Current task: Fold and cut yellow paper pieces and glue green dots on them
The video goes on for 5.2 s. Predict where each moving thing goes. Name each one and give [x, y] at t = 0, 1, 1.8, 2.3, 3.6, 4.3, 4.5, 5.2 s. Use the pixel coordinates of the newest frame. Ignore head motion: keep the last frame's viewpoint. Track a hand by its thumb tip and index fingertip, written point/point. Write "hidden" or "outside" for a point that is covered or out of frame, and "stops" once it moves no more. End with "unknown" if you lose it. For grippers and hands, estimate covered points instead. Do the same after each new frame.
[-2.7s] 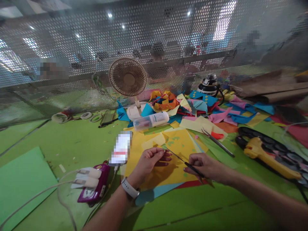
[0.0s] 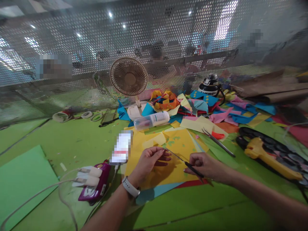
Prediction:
black-handled scissors: [187, 164] [188, 163] [188, 163] [187, 165] [192, 149] [195, 139] stops
small green paper scrap: [165, 150] [164, 149] [165, 150] [164, 150] hidden [186, 174] stops
left hand: [164, 150]/[168, 152] [163, 148]/[167, 150] [164, 150]/[168, 152] [165, 151]/[169, 153] [175, 171]/[177, 178] [159, 152]/[163, 150] [151, 144]/[148, 136] [144, 144]/[142, 148]
right hand: [185, 173]/[195, 169] [186, 172]/[195, 168] [187, 173]/[196, 169] [187, 177]/[195, 171] [190, 157]/[198, 156] [194, 145]/[201, 145] [195, 144]/[203, 144] [196, 143]/[203, 143]

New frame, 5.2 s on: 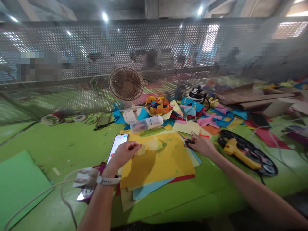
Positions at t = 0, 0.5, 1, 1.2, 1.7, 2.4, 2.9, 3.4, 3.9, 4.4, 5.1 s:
folded pale yellow paper: [147, 146] [148, 138] [152, 143] [151, 145] [148, 147] [146, 149] stops
yellow hot glue gun: [239, 153] [239, 153] [233, 148] [233, 148] [215, 138] [161, 154] [161, 156] [161, 157] [160, 157] [162, 158] [162, 158]
left hand: [140, 145]/[139, 149] [140, 143]/[138, 148] [143, 146]/[139, 151] [143, 153]/[140, 154] [143, 155]/[141, 150] [146, 159]/[144, 157] [148, 161]/[146, 159] stops
right hand: [186, 144]/[192, 144] [188, 143]/[189, 140] [238, 157]/[238, 152] [236, 155]/[238, 150] [210, 142]/[208, 141] [160, 163]/[160, 160] [159, 166]/[161, 162] [159, 167]/[161, 163] [158, 167]/[161, 166] [162, 165]/[164, 159] [162, 166]/[165, 159]

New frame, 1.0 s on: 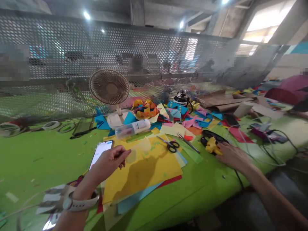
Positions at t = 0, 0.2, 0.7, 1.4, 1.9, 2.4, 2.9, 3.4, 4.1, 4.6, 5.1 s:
folded pale yellow paper: [138, 150] [137, 151] [134, 153] [131, 156] [132, 158] [132, 158] [132, 158] [132, 158] [132, 157] [132, 157] [135, 157]
yellow hot glue gun: [213, 147] [213, 147] [197, 139] [149, 160] [148, 162] [149, 163] [148, 163] [150, 164] [151, 164] [148, 163] [186, 150]
left hand: [129, 154]/[125, 160] [129, 161]/[126, 162] [130, 163]/[127, 158] [133, 168]/[131, 165] [134, 169]/[133, 167] [134, 170]/[132, 170] [133, 171]/[132, 169] [133, 171]/[131, 169] [134, 171]/[132, 169] [134, 170]/[133, 164] [134, 167]/[132, 160]
right hand: [218, 155]/[218, 150] [216, 153]/[217, 149] [194, 143]/[193, 142] [147, 170]/[147, 166] [146, 173]/[149, 168] [147, 175]/[149, 170] [145, 174]/[149, 173] [149, 172]/[152, 165] [150, 173]/[153, 164] [146, 173]/[149, 171] [183, 158]/[184, 151]

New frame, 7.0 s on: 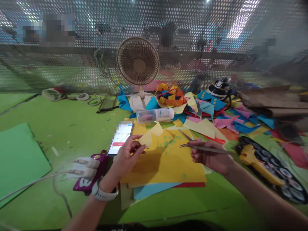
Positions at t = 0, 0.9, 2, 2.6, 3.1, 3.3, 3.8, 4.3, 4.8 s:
folded pale yellow paper: [151, 135] [153, 138] [155, 140] stops
metal tweezers: [207, 149] [197, 140] [188, 140] [188, 140] [185, 141] [184, 141] [185, 140] stops
left hand: [144, 147]/[142, 138] [146, 148]/[145, 139] [149, 150]/[148, 141] stops
right hand: [200, 144]/[190, 144] [191, 140]/[186, 150] [182, 148]/[178, 144] [182, 145]/[179, 143] stops

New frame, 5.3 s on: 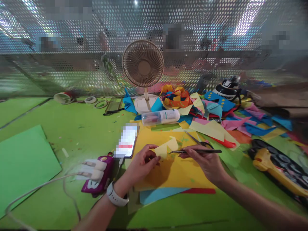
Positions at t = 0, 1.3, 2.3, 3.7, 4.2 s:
folded pale yellow paper: [166, 148] [167, 149] [168, 149] [168, 166] [168, 168]
metal tweezers: [196, 151] [193, 153] [191, 154] [187, 152] [187, 153]
tiny green paper dot: [170, 153] [169, 157] [166, 160] [164, 162] [163, 162]
left hand: [160, 157]/[158, 149] [162, 158]/[158, 152] [163, 159]/[158, 152] [166, 170]/[164, 161] [163, 165]/[164, 162]
right hand: [188, 151]/[185, 150] [189, 153]/[185, 151] [186, 153]/[183, 152] [181, 151]/[179, 152] [182, 153]/[180, 154]

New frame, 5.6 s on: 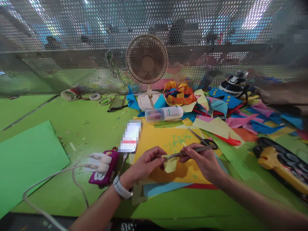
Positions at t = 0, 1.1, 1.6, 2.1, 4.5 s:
folded pale yellow paper: [171, 164] [171, 168] [172, 167] [175, 162] [169, 147]
yellow hot glue gun: [281, 167] [281, 167] [281, 167] [281, 167] [274, 150]
metal tweezers: [190, 151] [188, 160] [192, 161] [194, 157] [194, 169]
tiny green paper dot: [166, 159] hidden hidden [169, 157] [158, 147]
left hand: [167, 159]/[167, 159] [169, 160]/[167, 166] [167, 159]/[169, 163] [172, 170]/[171, 155] [162, 155]/[160, 143]
right hand: [186, 150]/[183, 152] [179, 162]/[173, 159] [180, 160]/[174, 158] [181, 155]/[176, 152] [270, 153]/[255, 149]

